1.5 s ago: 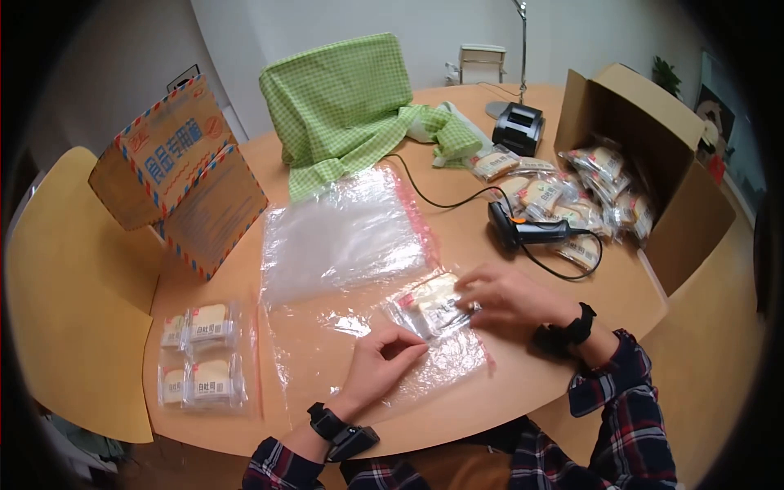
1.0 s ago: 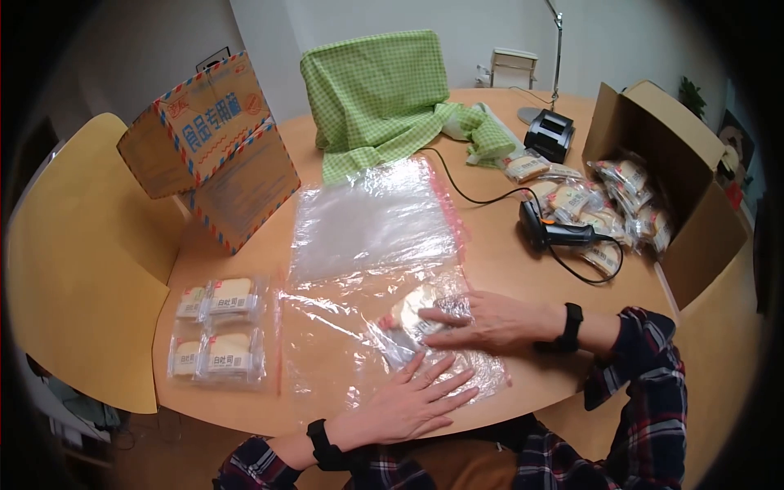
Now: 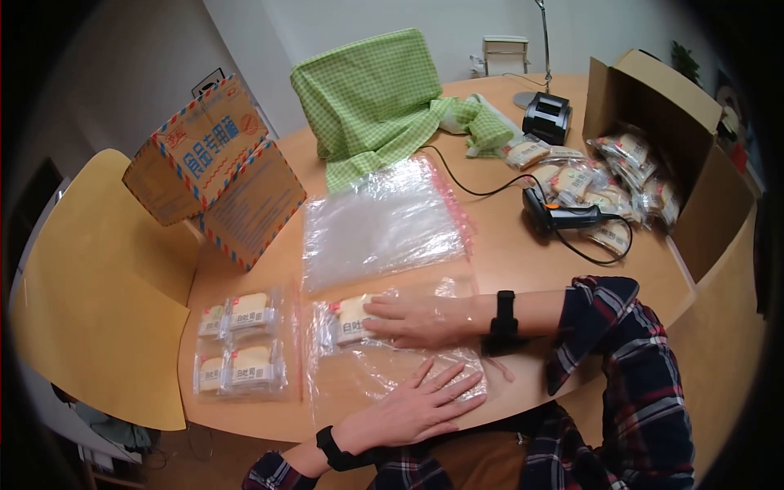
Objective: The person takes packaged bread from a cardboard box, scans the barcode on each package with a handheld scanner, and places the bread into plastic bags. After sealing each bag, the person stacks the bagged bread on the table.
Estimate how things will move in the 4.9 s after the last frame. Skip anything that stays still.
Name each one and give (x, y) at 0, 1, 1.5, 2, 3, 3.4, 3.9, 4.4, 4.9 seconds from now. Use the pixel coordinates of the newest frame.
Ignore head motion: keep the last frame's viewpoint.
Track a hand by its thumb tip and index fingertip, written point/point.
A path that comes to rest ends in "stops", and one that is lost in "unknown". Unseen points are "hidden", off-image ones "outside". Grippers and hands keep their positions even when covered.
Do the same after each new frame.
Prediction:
clear plastic bag with red strip: (394, 349) (452, 321) (452, 321) (452, 321) (452, 321) (452, 321) (427, 327) (405, 324) (413, 326)
packaged bread slice: (572, 183) (572, 183) (573, 154) (488, 252) (465, 238) (504, 294) (540, 253) (452, 344) (357, 373)
left hand: (456, 429)/(483, 398) (405, 374)/(402, 332) (436, 354)/(432, 306) (488, 240)/(478, 223) (442, 266)/(456, 248) (481, 335)/(504, 325) (459, 339)/(453, 334) (451, 321)/(448, 318) (450, 325)/(447, 319)
right hand: (398, 345)/(369, 329) (537, 230)/(541, 230) (584, 164)/(583, 163) (539, 220)/(539, 177) (564, 216)/(559, 197) (508, 278)/(494, 261) (552, 223)/(551, 222) (474, 335)/(472, 345) (429, 371)/(438, 381)

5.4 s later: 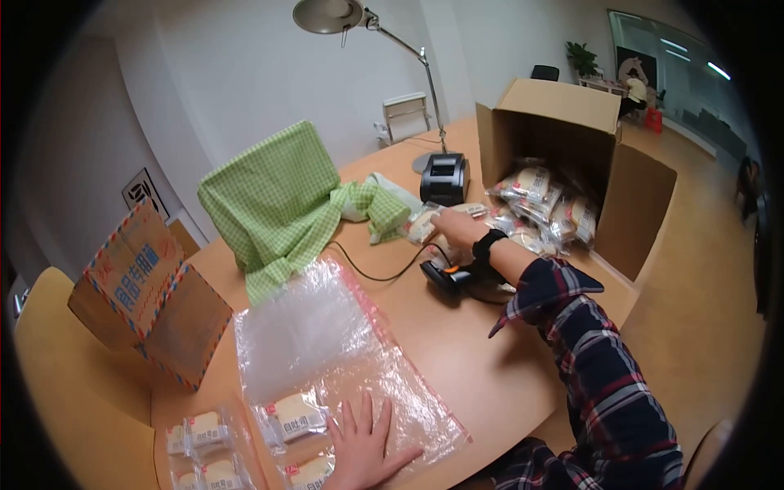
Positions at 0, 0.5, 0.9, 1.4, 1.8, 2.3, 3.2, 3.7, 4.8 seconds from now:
black handheld barcode scanner: (453, 281) (453, 281) (453, 281) (448, 295) (449, 305) (458, 279) stops
packaged bread slice: (423, 225) (417, 224) (403, 280) (359, 302) (364, 300) (413, 384) (349, 400) (355, 392) (355, 392)
packaged bread slice: (452, 242) (452, 242) (452, 242) (452, 242) (452, 242) (452, 242) (452, 242) (452, 242) (439, 254)
left hand: (422, 453)/(386, 405) (389, 449)/(368, 400) (381, 333)/(335, 294) (349, 320)/(340, 309) (355, 324)/(347, 310) (385, 404)/(395, 390) (394, 424)/(387, 423) (437, 452)/(418, 411) (434, 467)/(424, 427)
right hand: (443, 232)/(439, 230) (428, 223)/(429, 224) (422, 265)/(410, 264) (473, 304)/(455, 278) (477, 316)/(454, 296) (434, 343)/(428, 337) (387, 392)/(382, 384) (453, 239)/(452, 233) (447, 255)/(446, 252)

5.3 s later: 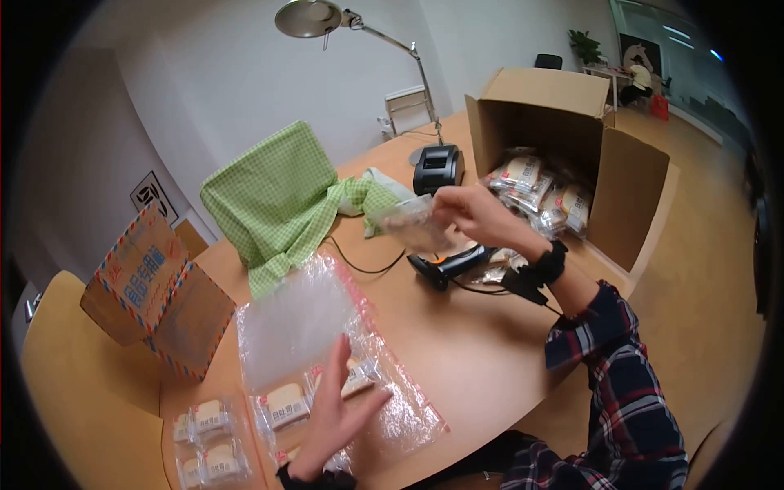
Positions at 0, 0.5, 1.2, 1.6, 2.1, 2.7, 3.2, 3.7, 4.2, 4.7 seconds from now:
black handheld barcode scanner: (443, 268) (441, 269) (452, 262) (464, 257) stops
clear plastic bag with red strip: (349, 414) (349, 414) (349, 414) (349, 414) (333, 419) (338, 419) (329, 422) (190, 416) (219, 437) (212, 438)
packaged bread slice: (284, 404) (284, 404) (284, 404) (284, 404) (284, 404) (284, 404) (272, 414) (145, 408) (176, 424) (169, 426)
packaged bread slice: (298, 461) (298, 461) (298, 461) (298, 461) (298, 461) (298, 461) (294, 470) (155, 459) (182, 469) (176, 469)
packaged bread slice: (352, 377) (352, 377) (352, 377) (352, 377) (352, 377) (352, 377) (346, 377) (198, 371) (217, 409) (209, 416)
packaged bread slice: (414, 223) (344, 316) (353, 353) (398, 397) (423, 360) (375, 429) (382, 431) (221, 425) (233, 452) (218, 459)
left hand: (388, 393)/(349, 342) (330, 322)/(329, 310) (340, 367)/(339, 362) (381, 408)/(382, 390) (347, 418)/(341, 419) (412, 457)/(408, 424) (280, 454)/(271, 455) (146, 434)/(145, 430) (179, 458)/(175, 457) (229, 395)/(219, 382)
right hand: (438, 214)/(435, 215) (459, 283)/(450, 257) (464, 274)/(452, 254) (401, 374)/(402, 374) (420, 335)/(424, 334) (390, 353)/(412, 356) (373, 380)/(385, 375) (208, 385)/(215, 381) (238, 422)/(240, 412) (343, 332)/(347, 331)

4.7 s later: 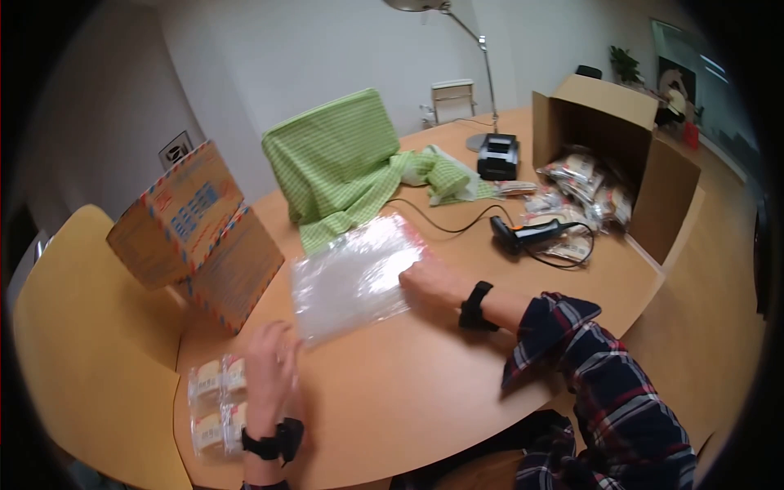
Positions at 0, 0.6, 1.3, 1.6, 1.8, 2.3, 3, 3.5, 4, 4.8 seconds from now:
black handheld barcode scanner: (519, 236) (519, 236) (519, 236) (519, 236) (510, 243) (494, 276) (522, 228) stops
clear plastic bag with red strip: (361, 276) (389, 297) (440, 333) (440, 333) (440, 333) (440, 333) (440, 333) (420, 349) (403, 377) (427, 374)
packaged bread slice: (514, 189) (514, 189) (503, 169) (479, 267) (448, 265) (434, 260) (489, 292) (506, 295) (413, 334) (351, 357)
left hand: (291, 342)/(281, 327) (366, 313)/(367, 295) (440, 367)/(438, 325) (474, 263)/(451, 238) (440, 269)/(433, 263) (433, 278)/(422, 262) (479, 310)/(465, 278) (429, 341)/(426, 342) (480, 411)/(460, 367) (478, 409)/(455, 361)
right hand: (413, 289)/(416, 288) (482, 213)/(483, 210) (519, 164)/(520, 165) (507, 237)/(505, 236) (527, 255)/(520, 223) (522, 282)/(504, 258) (504, 284)/(494, 276) (508, 272)/(498, 269) (451, 311)/(459, 295) (421, 356)/(400, 343)

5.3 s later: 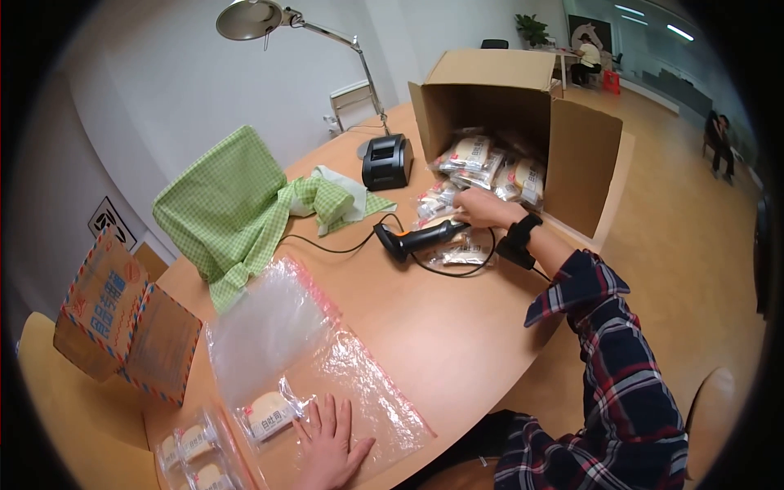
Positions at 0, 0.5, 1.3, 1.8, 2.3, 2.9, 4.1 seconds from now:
black handheld barcode scanner: (412, 240) (412, 240) (392, 256) (377, 370) (393, 257) (390, 265) (390, 265)
clear plastic bag with red strip: (331, 414) (331, 414) (331, 414) (331, 414) (331, 414) (325, 418) (315, 430)
packaged bread slice: (443, 216) (403, 162) (319, 343) (296, 341) (322, 358) (406, 326) (285, 470)
left hand: (375, 444)/(344, 404) (369, 431)/(330, 383) (298, 366)/(308, 362) (285, 366)/(290, 357) (283, 359)/(284, 357) (364, 413)/(352, 413) (330, 408)/(329, 407)
right hand: (464, 217)/(464, 209) (430, 181)/(434, 175) (423, 263)/(406, 243) (416, 363)/(378, 355) (418, 270)/(402, 251) (393, 286)/(396, 292) (332, 432)/(332, 437)

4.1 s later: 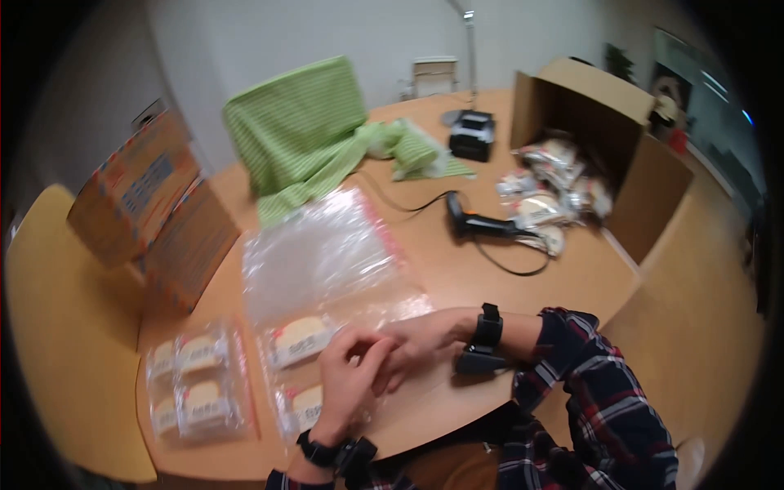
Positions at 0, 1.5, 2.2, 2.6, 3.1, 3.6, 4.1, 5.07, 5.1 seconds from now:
black handheld barcode scanner: (475, 224) (475, 224) (452, 264) (461, 236) (491, 218) stops
clear plastic bag with red strip: (358, 367) (372, 358) (372, 358) (372, 358) (372, 358) (366, 348) (365, 362) (386, 346) (386, 346)
packaged bread slice: (539, 207) (506, 193) (362, 242) (385, 246) (437, 309) (473, 286) (357, 313) (369, 312) (369, 312)
left hand: (387, 345)/(384, 345) (462, 289)/(434, 244) (353, 259)/(338, 245) (365, 265)/(359, 249) (414, 334)/(418, 327) (394, 343)/(386, 344) (407, 353)/(402, 352) (450, 399)/(432, 349) (449, 399)/(431, 349)
right hand: (380, 372)/(374, 379) (517, 179)/(514, 187) (481, 280)/(456, 250) (482, 252)/(469, 225) (456, 259)/(454, 232) (470, 256)/(463, 260) (386, 311)/(389, 303) (542, 255)/(551, 234) (542, 258)/(549, 236)

